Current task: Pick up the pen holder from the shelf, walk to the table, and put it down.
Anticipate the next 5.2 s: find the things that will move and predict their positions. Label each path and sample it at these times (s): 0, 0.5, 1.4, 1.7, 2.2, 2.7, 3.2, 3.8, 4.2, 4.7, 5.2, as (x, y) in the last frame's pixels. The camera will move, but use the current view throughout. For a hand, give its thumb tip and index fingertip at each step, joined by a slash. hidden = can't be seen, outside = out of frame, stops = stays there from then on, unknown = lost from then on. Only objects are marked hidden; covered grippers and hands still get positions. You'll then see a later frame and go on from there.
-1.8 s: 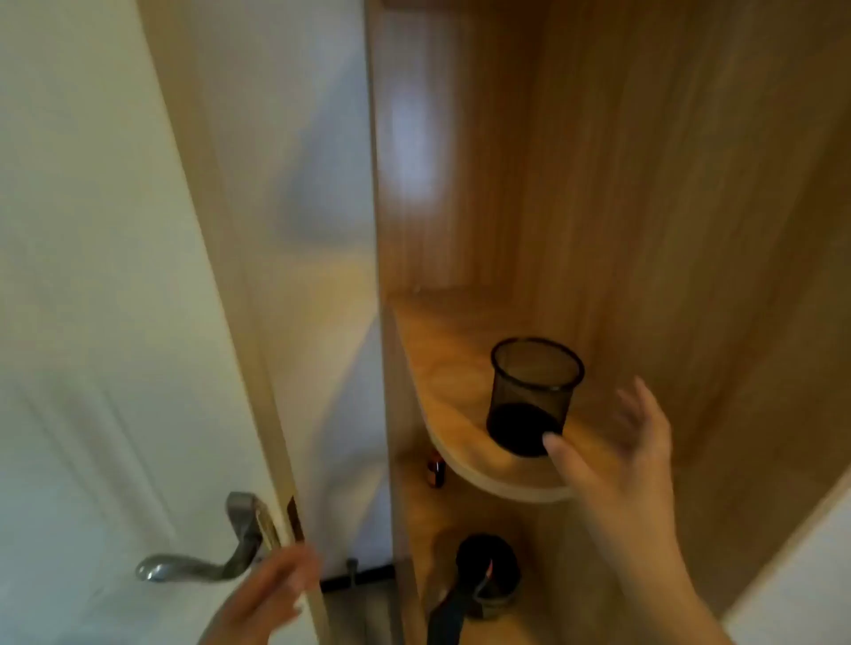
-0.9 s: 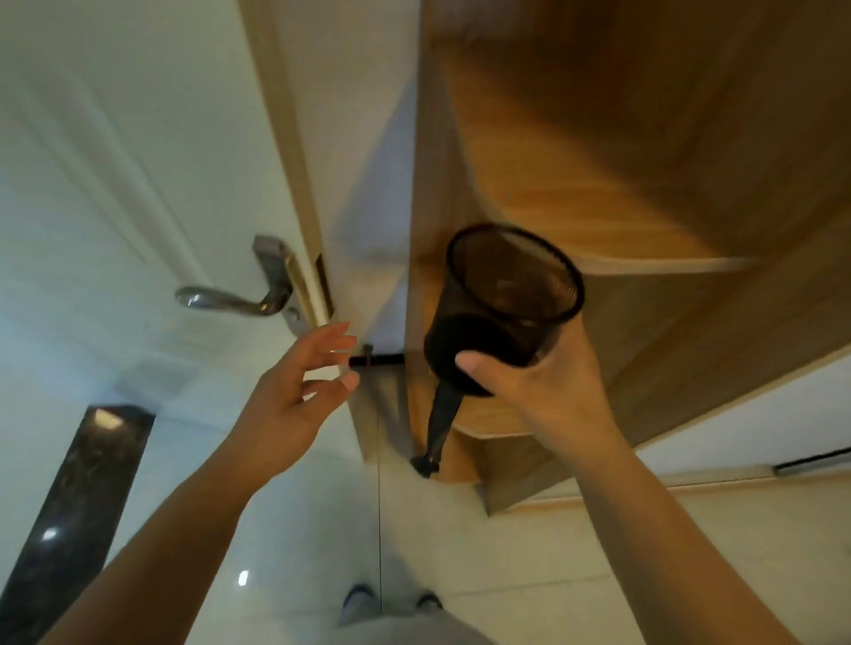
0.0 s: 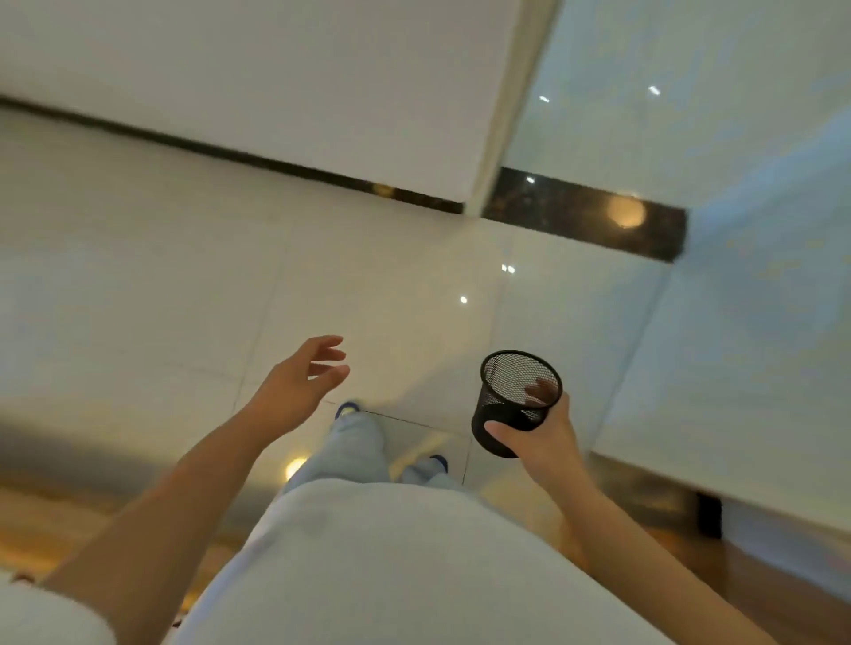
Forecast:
black mesh pen holder: (515, 402) (215, 247) outside outside outside outside outside outside outside outside outside
left hand: (346, 364)/(346, 339) (11, 351)/(12, 340) outside outside outside outside outside outside outside outside outside
right hand: (485, 425)/(530, 386) (201, 274)/(224, 231) outside outside outside outside outside outside outside outside outside

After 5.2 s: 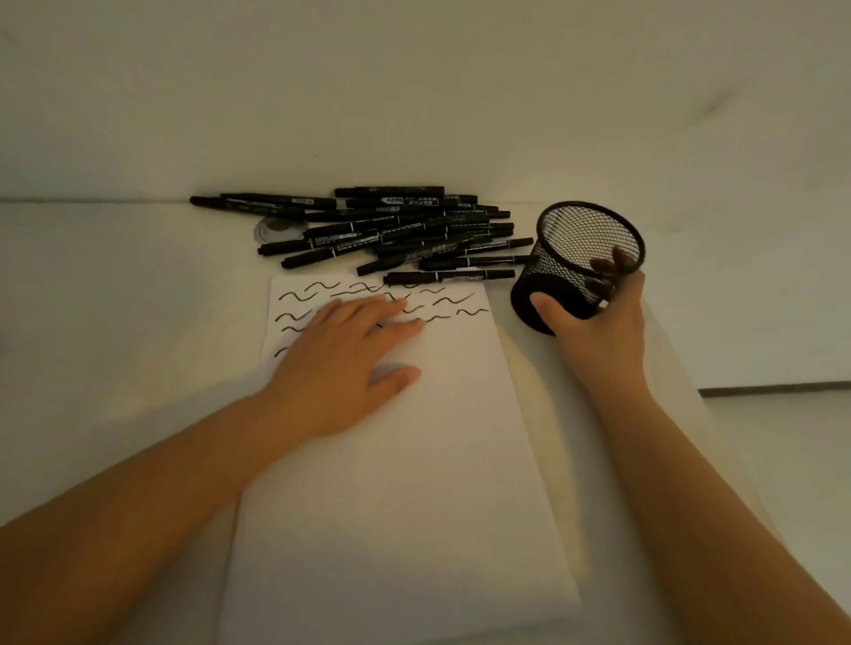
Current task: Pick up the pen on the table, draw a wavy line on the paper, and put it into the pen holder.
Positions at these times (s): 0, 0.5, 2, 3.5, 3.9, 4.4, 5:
black marker pen: hidden hidden (431, 370) (453, 311) (422, 324) (387, 340) (389, 344)
left hand: (414, 365)/(419, 314) (400, 349)/(409, 312) (377, 397)/(377, 386) (306, 328)/(319, 348) (327, 349)/(338, 338) (337, 360)/(343, 345) (328, 360)/(343, 370)
right hand: (535, 295)/(598, 254) (543, 353)/(579, 318) (428, 327)/(398, 368) (425, 301)/(420, 315) (409, 310)/(395, 315) (388, 323)/(374, 333) (373, 329)/(368, 343)

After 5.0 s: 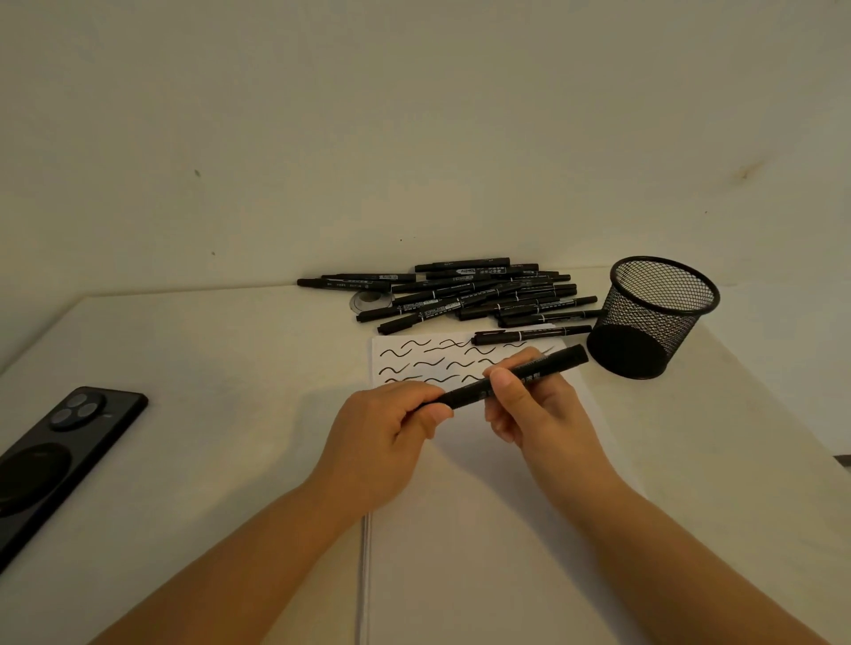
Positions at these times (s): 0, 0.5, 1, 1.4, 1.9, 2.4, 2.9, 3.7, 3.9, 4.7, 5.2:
black marker pen: (505, 380) (503, 375) (449, 370) (503, 290) (662, 254) (658, 285) (660, 290) (662, 298) stops
black marker pen: (344, 285) (344, 285) (344, 285) (344, 285) (364, 285) (365, 289) (403, 281) (528, 385) (542, 389) (576, 390) (585, 395)
left hand: (445, 401)/(455, 413) (444, 393)/(462, 416) (404, 356)/(413, 366) (451, 292)/(455, 295) (357, 283)/(363, 270) (368, 285)/(364, 276) (404, 282)/(412, 273) (483, 399)/(490, 391) (496, 415)/(501, 392) (518, 419)/(530, 467) (509, 398)/(517, 420)
right hand: (490, 368)/(482, 383) (494, 367)/(475, 375) (484, 373)/(483, 369) (501, 303)/(497, 282) (643, 265)/(670, 226) (649, 277)/(650, 249) (653, 271)/(671, 230) (593, 337)/(565, 362) (602, 343)/(560, 366) (553, 349)/(525, 394) (547, 366)/(532, 393)

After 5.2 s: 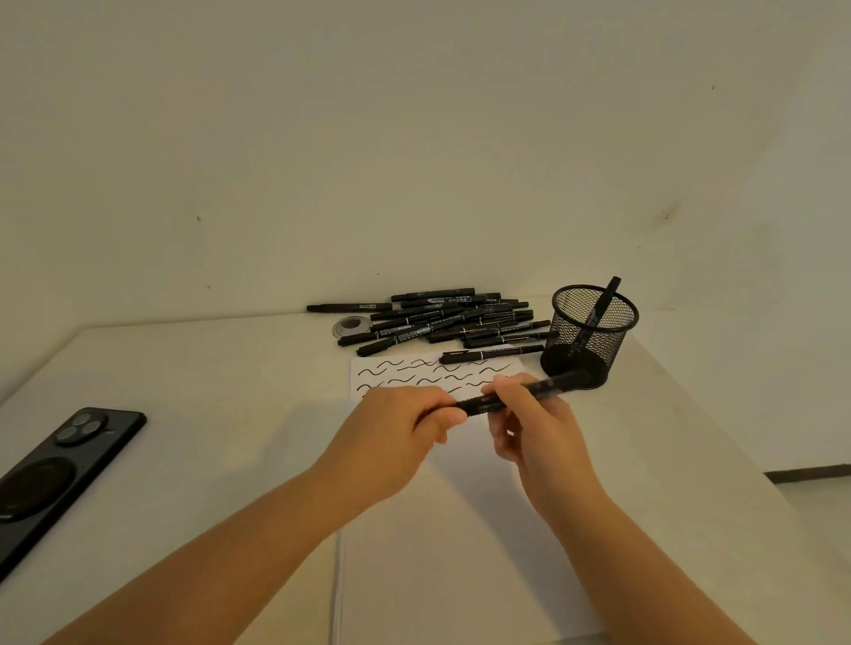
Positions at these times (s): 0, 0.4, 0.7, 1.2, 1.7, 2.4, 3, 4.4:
black marker pen: (519, 394) (544, 399) (550, 365) (504, 372) (534, 363) (474, 389) (467, 396) (470, 335)
left hand: (460, 400)/(468, 419) (458, 417)/(458, 457) (401, 391)/(408, 418) (433, 420)/(433, 428) (431, 427)/(434, 426) (432, 424)/(437, 422) (422, 423)/(422, 433) (447, 328)/(453, 319)
right hand: (493, 374)/(480, 396) (519, 375)/(532, 397) (509, 367)/(510, 363) (484, 368)/(481, 372) (517, 357)/(515, 360) (462, 384)/(458, 388) (454, 395)/(446, 405) (468, 351)/(470, 336)

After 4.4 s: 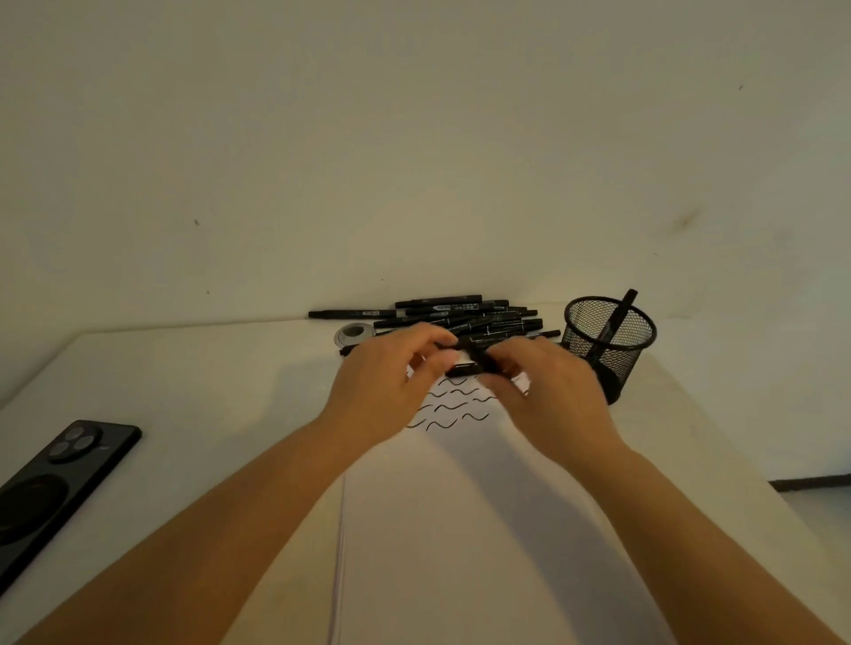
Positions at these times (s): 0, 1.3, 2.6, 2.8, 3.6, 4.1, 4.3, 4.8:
black marker pen: (479, 356) (614, 336) (611, 328) stops
black marker pen: (455, 309) (436, 311) (505, 448) (514, 451) (567, 389) (557, 398) (588, 389) (514, 402)
left hand: (454, 348)/(460, 338) (423, 309)/(417, 306) (453, 483)/(444, 468) (457, 484)/(465, 517) (437, 453)/(445, 463) (439, 462)/(447, 470) stops
right hand: (475, 371)/(478, 355) (615, 321)/(623, 292) (496, 421)/(471, 452) (497, 425)/(477, 465) (542, 386)/(539, 391) (531, 397)/(528, 401) (560, 384)/(562, 381) (505, 385)/(490, 398)

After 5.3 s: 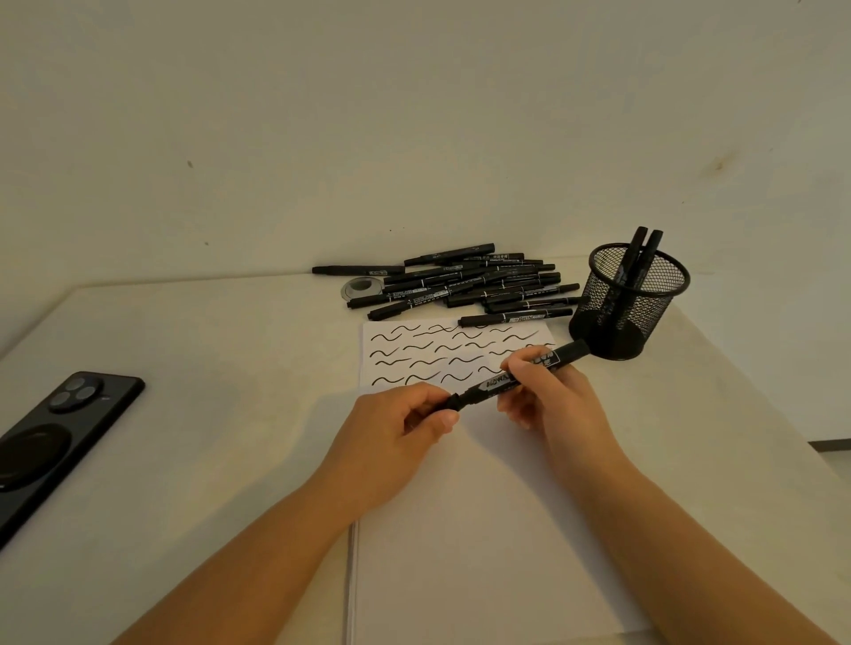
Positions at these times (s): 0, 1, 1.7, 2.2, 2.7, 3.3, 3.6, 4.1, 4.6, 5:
black marker pen: (512, 378) (513, 374) (474, 369) (532, 317) (710, 225) (665, 267) (672, 269) (664, 289) stops
black marker pen: (449, 254) (449, 254) (449, 254) (449, 254) (455, 256) (449, 261) (448, 244) (549, 321) (537, 418) (717, 382)
left hand: (456, 412)/(466, 414) (450, 401)/(470, 426) (426, 378)/(441, 383) (533, 301)/(519, 304) (435, 243)/(436, 240) (439, 256)/(432, 254) (439, 241)/(430, 237) (520, 339)/(526, 328) (495, 451)/(488, 425) (430, 435)/(435, 478)
right hand: (507, 357)/(502, 368) (496, 366)/(490, 382) (521, 346)/(517, 357) (518, 340)/(518, 317) (703, 213)/(735, 186) (644, 264)/(653, 238) (653, 257)/(661, 226) (563, 295)/(547, 314) (510, 396)/(499, 428) (664, 362)/(675, 391)

